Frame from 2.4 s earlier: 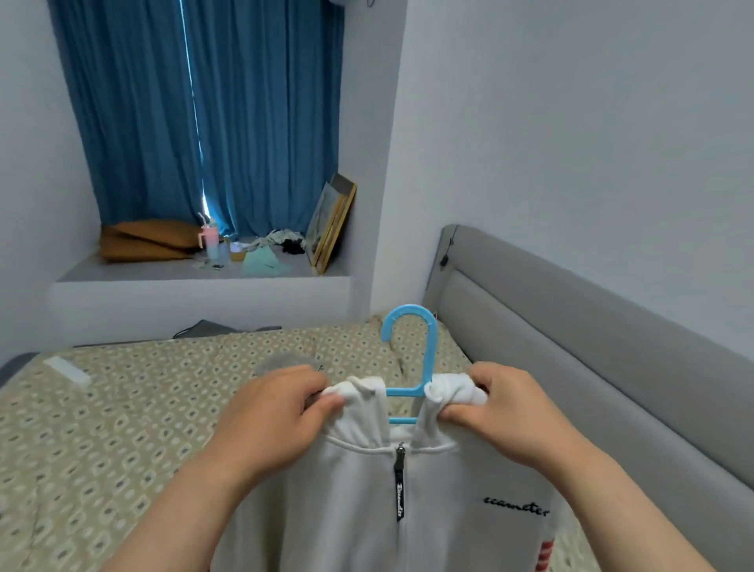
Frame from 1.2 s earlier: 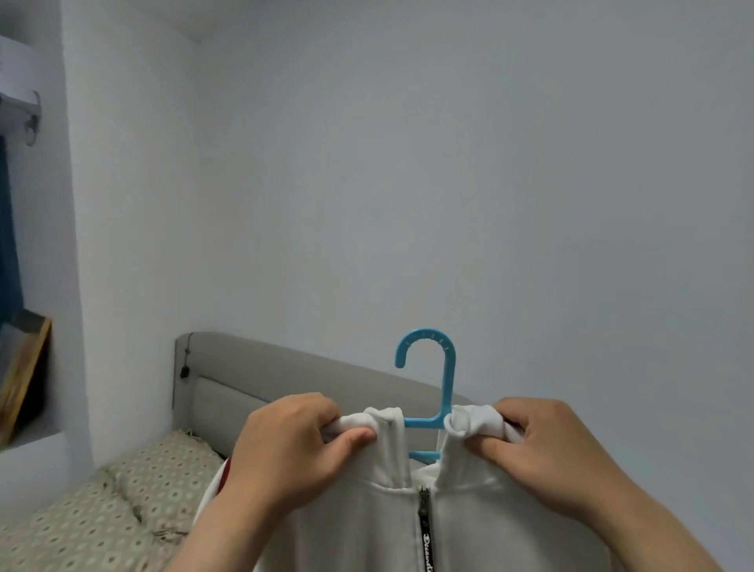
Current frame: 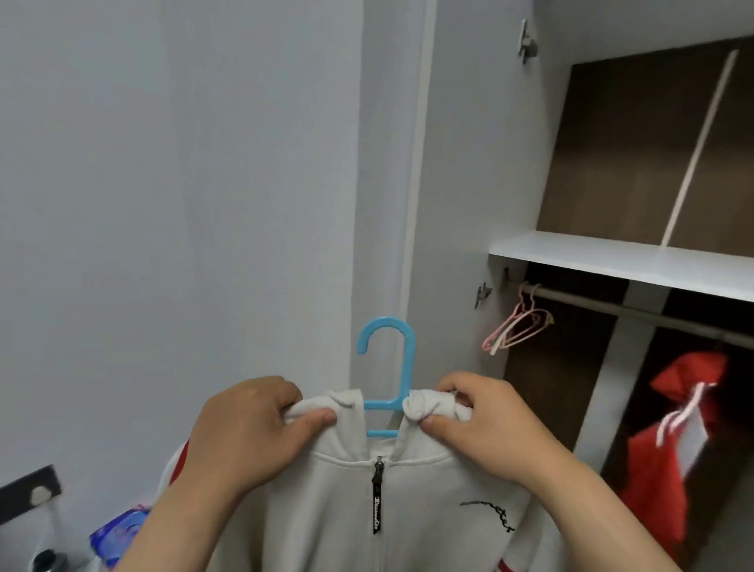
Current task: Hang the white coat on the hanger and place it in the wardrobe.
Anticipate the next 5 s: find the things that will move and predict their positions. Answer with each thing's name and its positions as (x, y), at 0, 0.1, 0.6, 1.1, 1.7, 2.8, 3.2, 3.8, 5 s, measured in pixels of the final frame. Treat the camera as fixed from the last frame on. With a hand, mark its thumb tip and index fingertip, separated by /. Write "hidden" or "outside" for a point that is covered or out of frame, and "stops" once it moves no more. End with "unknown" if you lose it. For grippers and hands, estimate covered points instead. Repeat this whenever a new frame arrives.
white zip coat on blue hanger: (377, 505) (413, 500) (550, 519) (605, 525) (609, 527) (701, 570) outside outside (694, 503)
red and white jacket: (662, 466) (662, 466) (662, 466) (662, 466) (662, 466) (695, 339) (712, 352) outside outside
left hand: (323, 412)/(277, 421) (388, 405)/(343, 412) (634, 410)/(572, 409) (677, 389)/(641, 389) (626, 367)/(602, 365) (725, 334)/(718, 330) outside outside (747, 331)/(744, 330)
right hand: (419, 421)/(435, 411) (477, 416)/(495, 415) (721, 446)/(738, 452) outside (686, 405)/(705, 418) outside outside outside outside

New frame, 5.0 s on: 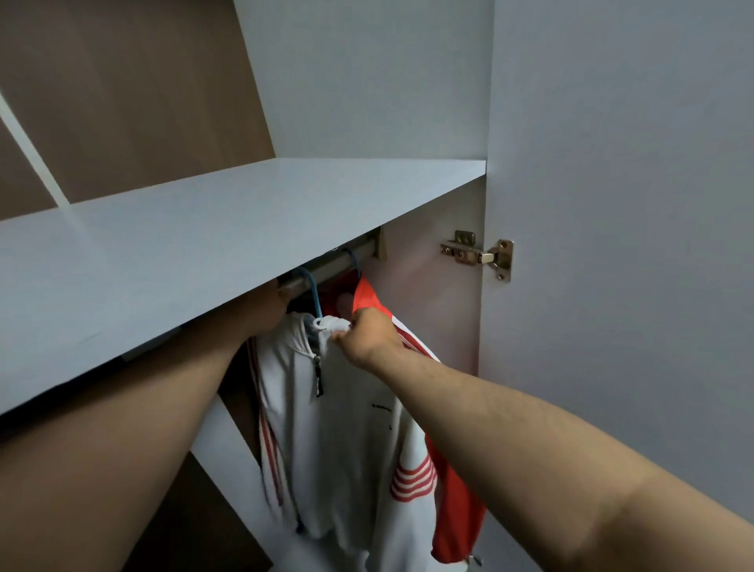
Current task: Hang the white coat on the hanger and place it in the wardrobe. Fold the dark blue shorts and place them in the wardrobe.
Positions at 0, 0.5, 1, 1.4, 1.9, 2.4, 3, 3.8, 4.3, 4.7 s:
white zip coat on blue hanger: (342, 430) (371, 427) (349, 424) (340, 427) (340, 427) hidden hidden hidden hidden hidden
right hand: (335, 324)/(352, 339) (362, 352)/(370, 349) (463, 462)/(468, 482) (585, 521)/(577, 494) outside unknown

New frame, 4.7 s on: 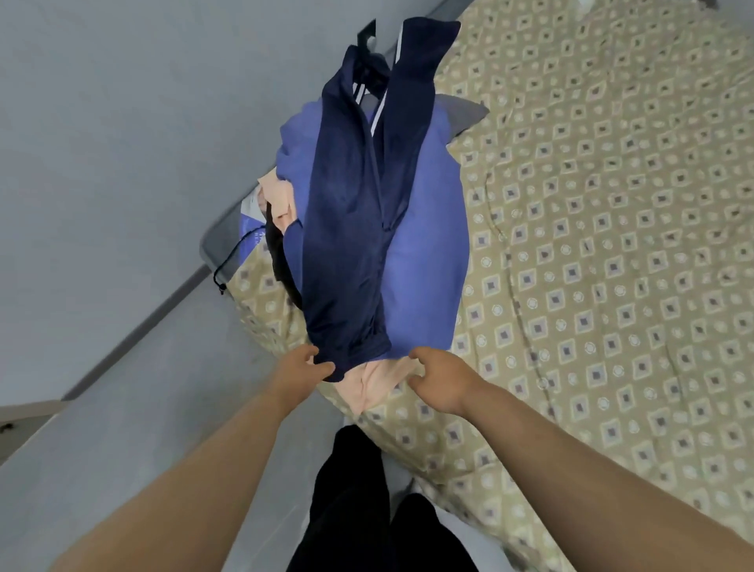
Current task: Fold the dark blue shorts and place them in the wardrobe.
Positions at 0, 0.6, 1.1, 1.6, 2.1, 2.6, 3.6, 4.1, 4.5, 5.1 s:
dark blue pants with white stripes: (353, 218) (354, 217) (380, 139) (641, 107) hidden hidden hidden hidden hidden hidden
left hand: (331, 366)/(319, 350) (330, 315)/(339, 308) (371, 108)/(400, 90) unknown
right hand: (411, 373)/(410, 353) (382, 343)/(370, 333) (372, 260)/(391, 221) unknown

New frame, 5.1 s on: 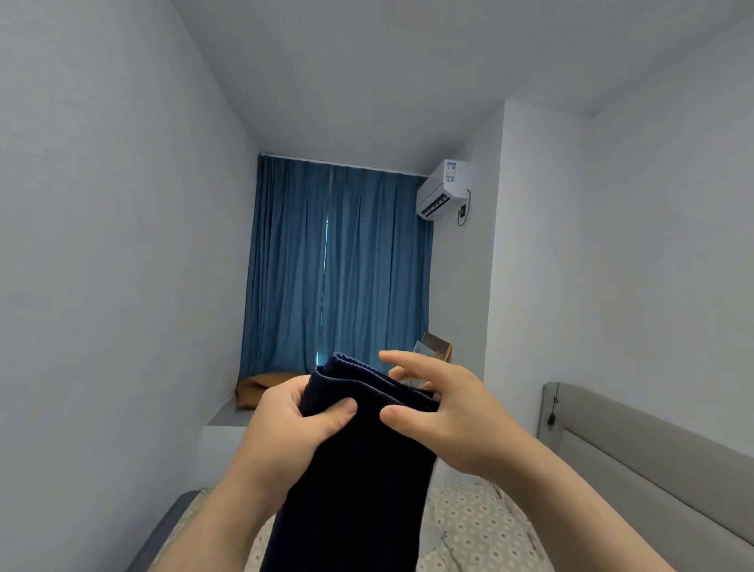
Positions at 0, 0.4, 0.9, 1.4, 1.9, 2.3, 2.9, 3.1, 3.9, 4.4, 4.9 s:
dark blue pants with white stripes: (353, 478) (356, 483) (354, 511) outside outside outside outside outside outside outside outside
left hand: (352, 403)/(357, 388) (361, 405)/(348, 378) (342, 451)/(339, 444) (273, 550)/outside outside outside outside outside outside outside outside
right hand: (380, 403)/(372, 350) (388, 401)/(353, 372) (364, 414)/(366, 422) (414, 540)/(415, 532) outside outside outside outside outside outside outside

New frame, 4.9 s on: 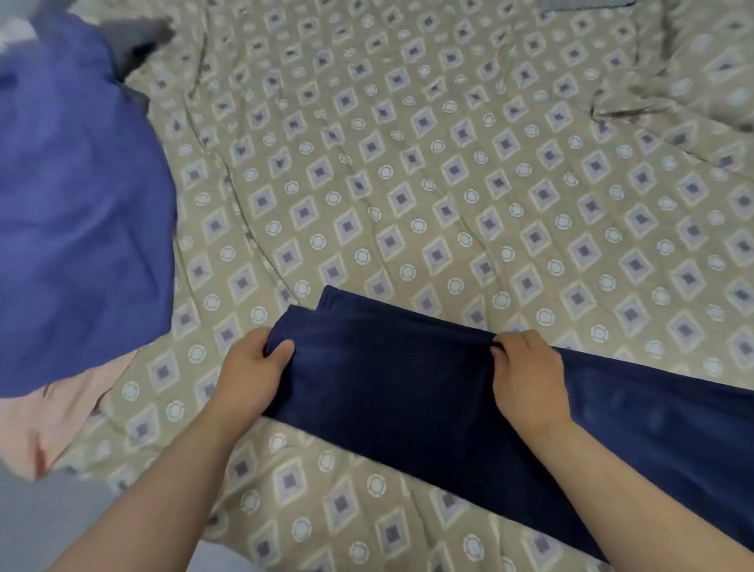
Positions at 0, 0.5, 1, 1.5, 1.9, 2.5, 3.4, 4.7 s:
dark blue pants with white stripes: (507, 419) (531, 423) (483, 423) (476, 417) (530, 450) (634, 474) outside outside
left hand: (287, 339)/(288, 353) (346, 358)/(339, 350) (243, 352)/(235, 354) (238, 344)/(242, 347) (330, 400)/(337, 336) (446, 413)/(420, 342) (745, 523)/(688, 453) outside
right hand: (503, 347)/(501, 351) (526, 384)/(540, 356) (531, 369)/(529, 354) (492, 372)/(492, 350) (353, 341)/(319, 355) (524, 408)/(519, 398) outside outside

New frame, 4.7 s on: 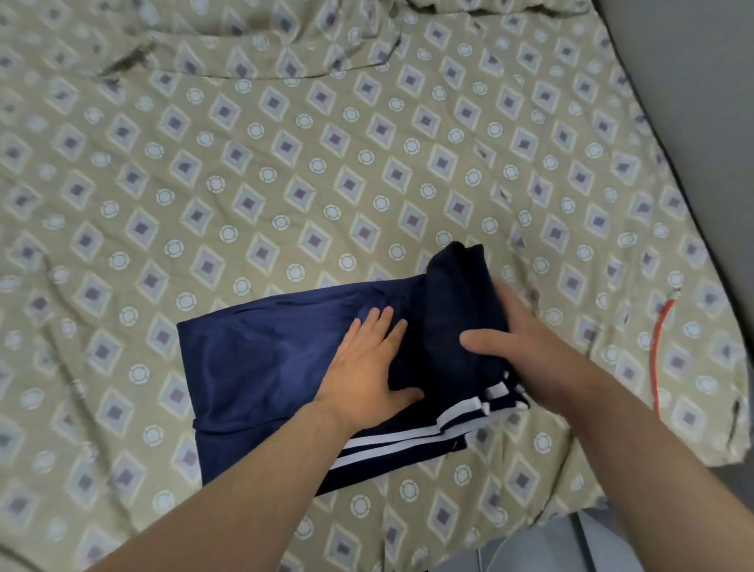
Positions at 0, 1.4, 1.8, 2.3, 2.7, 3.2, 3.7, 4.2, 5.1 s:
dark blue pants with white stripes: (348, 377) (272, 396) (265, 398) (226, 415) outside hidden hidden hidden hidden
left hand: (418, 386)/(400, 312) (257, 411)/(226, 354) (223, 391)/(175, 358) (131, 405)/(134, 394) outside unknown
right hand: (461, 340)/(455, 275) (296, 389)/(321, 338) (292, 386)/(322, 331) (297, 357)/(307, 333) outside unknown

